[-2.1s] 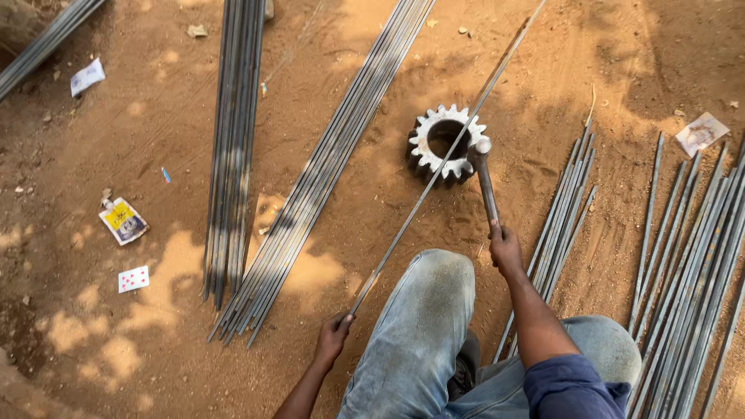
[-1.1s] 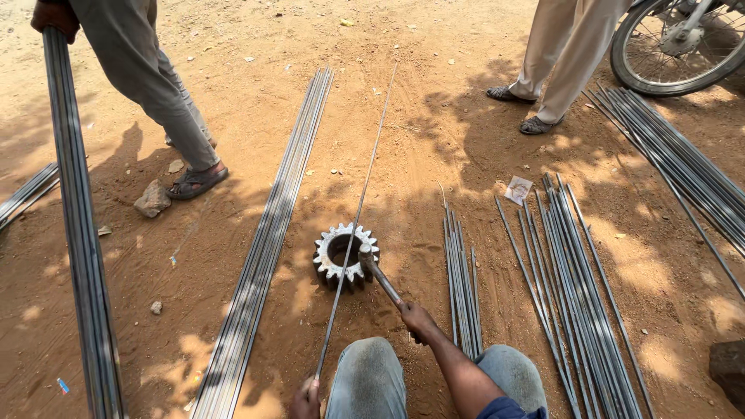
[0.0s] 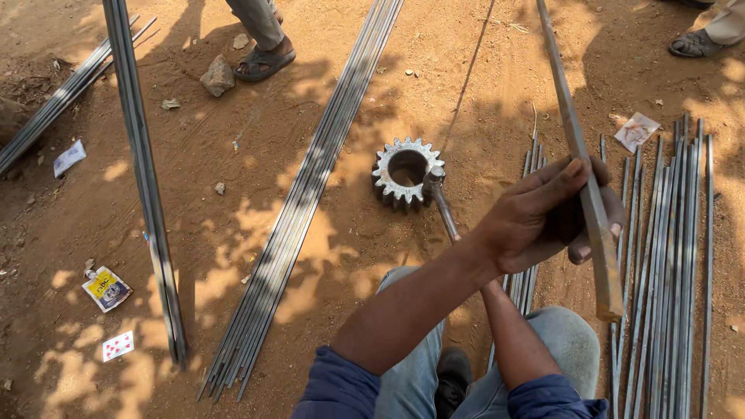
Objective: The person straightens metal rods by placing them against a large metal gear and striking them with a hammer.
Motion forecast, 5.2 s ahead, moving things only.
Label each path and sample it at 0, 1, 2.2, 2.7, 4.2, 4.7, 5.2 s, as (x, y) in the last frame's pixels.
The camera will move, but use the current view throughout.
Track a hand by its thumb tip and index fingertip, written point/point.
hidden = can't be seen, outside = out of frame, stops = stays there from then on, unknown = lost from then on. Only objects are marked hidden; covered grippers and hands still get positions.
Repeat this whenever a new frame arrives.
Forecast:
metal-handled hammer: (446, 213) (449, 212) (465, 182) (460, 172) (460, 204) (458, 211) (452, 204)
long thin metal rod: (567, 111) (422, 143) (418, 161) (419, 174) (441, 126) (467, 148) (525, 150)
left hand: (571, 163)/(597, 188) (357, 302)/(355, 302) (349, 315)/(351, 316) (327, 352)/(328, 343) (370, 281)/(375, 288) (406, 302)/(437, 266) (530, 289)/(564, 228)
right hand: (458, 235)/(451, 239) (462, 237)/(456, 256) (469, 215)/(462, 231) (468, 205)/(464, 212) (468, 227)/(471, 238) (465, 229)/(468, 238) (463, 230)/(463, 242)

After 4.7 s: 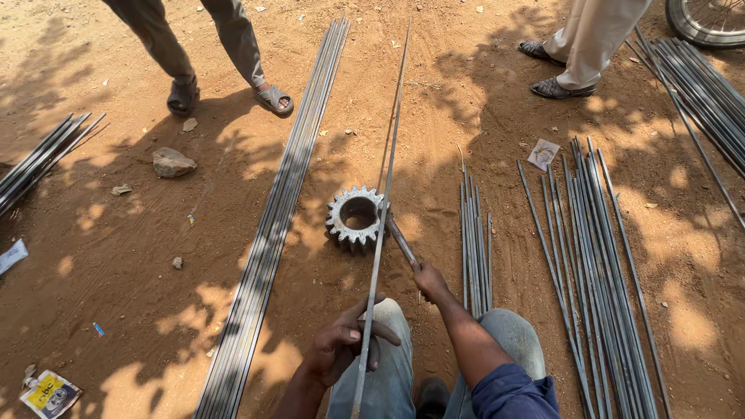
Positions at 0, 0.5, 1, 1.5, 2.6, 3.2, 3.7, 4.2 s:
metal-handled hammer: (404, 247) (398, 242) (399, 248) (396, 240) (393, 219) (412, 247) (429, 283) (416, 296)
long thin metal rod: (388, 186) (433, 180) (488, 183) (435, 187) (362, 174) (366, 171) (365, 189) (365, 189)
left hand: (355, 333)/(381, 295) (442, 288)/(465, 233) (478, 223)/(501, 243) (430, 252)/(451, 261) (339, 317)/(341, 332) (337, 317)/(337, 324) (274, 318)/(254, 309) unknown
right hand: (413, 263)/(419, 271) (412, 264)/(416, 275) (410, 266)/(415, 279) (410, 264)/(414, 277) (401, 250)/(400, 260) (416, 270)/(416, 286) (432, 313)/(424, 304) (412, 327)/(415, 326)

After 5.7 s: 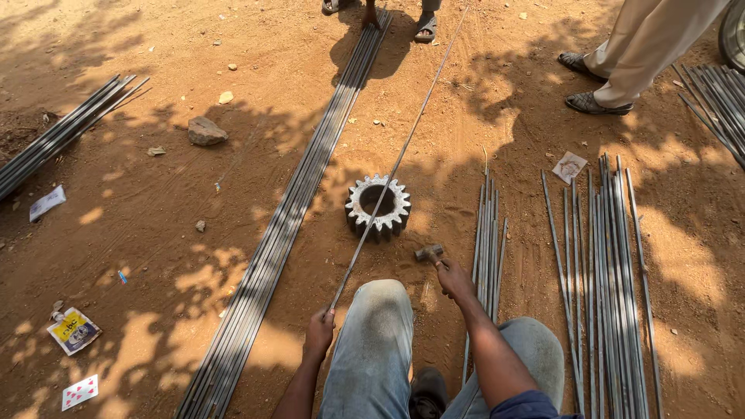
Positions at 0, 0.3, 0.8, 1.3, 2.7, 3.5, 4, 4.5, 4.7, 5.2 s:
long thin metal rod: (398, 161) (403, 155) (402, 160) (406, 159) (410, 162) (407, 152) (462, 154) (507, 137) (501, 132) (395, 184)
left hand: (335, 304)/(334, 306) (337, 303)/(333, 296) (337, 298)/(335, 307) (342, 294)/(342, 300) (352, 233)/(356, 234) (342, 274)/(340, 274) (447, 237)/(462, 248) (508, 167)/(530, 184) (499, 169)/(523, 184) (355, 288)/(355, 304)

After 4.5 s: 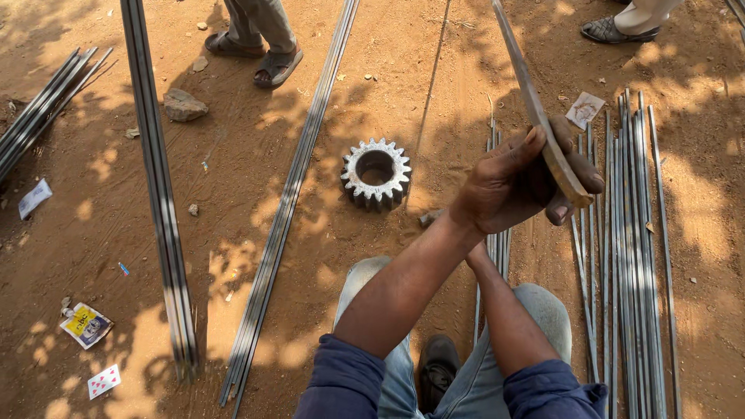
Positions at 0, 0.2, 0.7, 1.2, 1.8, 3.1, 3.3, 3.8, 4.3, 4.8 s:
metal-handled hammer: (440, 223) (438, 224) (444, 234) (441, 234) (440, 238) (434, 246) (442, 275) stops
long thin metal rod: (527, 91) (519, 86) (398, 149) (387, 180) (378, 201) (384, 168) (380, 166) (363, 87) outside (229, 3)
left hand: (532, 133)/(560, 153) (521, 135)/(550, 152) (364, 259)/(365, 276) (319, 364)/(314, 375) (352, 262)/(354, 269) (339, 334)/(341, 341) (327, 349)/(331, 361) (313, 297)/(317, 309) (234, 248)/(207, 214) outside
right hand: (449, 223)/(450, 211) (446, 230)/(448, 220) (445, 234)/(446, 240) (445, 241)/(447, 239) (449, 250)/(441, 262) (447, 253)/(445, 269) (439, 247)/(447, 236) (354, 163)/(329, 175) outside outside

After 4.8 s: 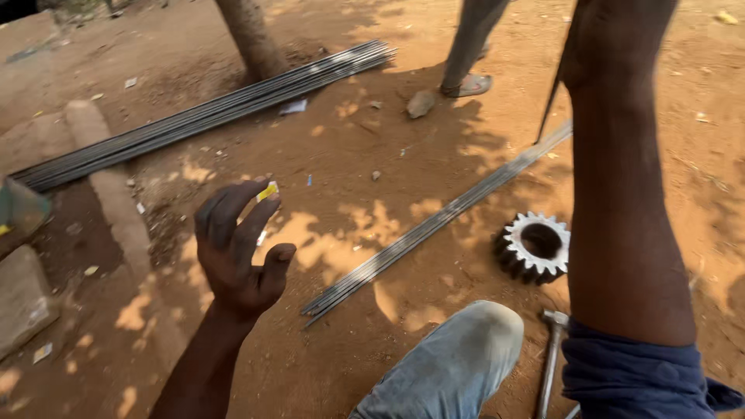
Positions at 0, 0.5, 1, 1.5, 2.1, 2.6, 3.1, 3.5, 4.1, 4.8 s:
metal-handled hammer: (549, 363) (549, 363) (549, 363) (568, 357) (564, 346) (591, 326) (594, 312) (594, 310) (588, 323) (589, 325)
long thin metal rod: (567, 47) (343, 189) (432, 224) (410, 267) (464, 302) (454, 285) (438, 270) (424, 284) (448, 299) (444, 302)
left hand: (294, 245)/(277, 200) (326, 221)/(324, 192) (413, 234)/(393, 229) (397, 280)/(377, 284) (350, 378)/(338, 390) (381, 329)/(378, 333) (413, 289)/(402, 300) (400, 304)/(388, 321) (409, 322)/(394, 339) (394, 325)/(380, 348)
right hand: outside/(544, 13) (438, 182)/(438, 176) (488, 212)/(495, 198) (540, 380)/(547, 379) (521, 356)/(527, 356) (582, 343)/(581, 338) (586, 325)/(586, 325) (589, 324)/(588, 321) (592, 340)/(588, 331) (592, 345)/(589, 336)

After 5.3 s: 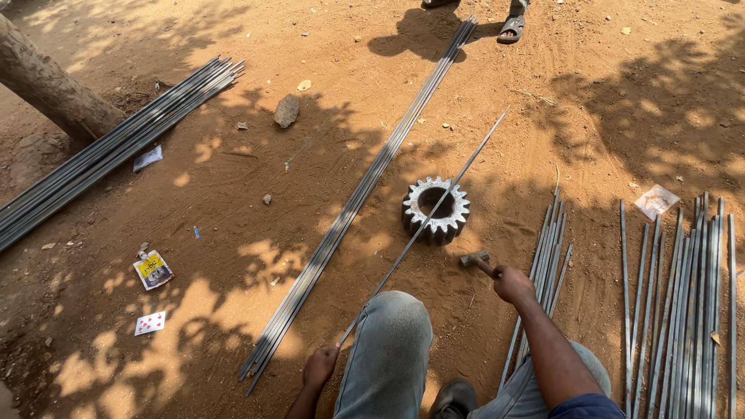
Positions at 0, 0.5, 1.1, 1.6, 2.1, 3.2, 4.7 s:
metal-handled hammer: (489, 270) (485, 272) (485, 286) (472, 314) (464, 324) (482, 214) (556, 161)
long thin metal rod: (371, 299) (336, 283) (396, 257) (322, 355) (335, 347) (328, 351) (327, 358)
left hand: (341, 336)/(334, 354) (339, 279)/(338, 282) (425, 223)/(412, 224) (282, 390)/(274, 405) (303, 384)/(301, 397) (300, 380)/(290, 409) (296, 392)/outside
right hand: (500, 281)/(494, 273) (498, 287)/(493, 279) (492, 298)/(494, 289) (476, 319)/(460, 328) (468, 329)/(451, 340) (494, 231)/(496, 226) (531, 189)/(522, 197)

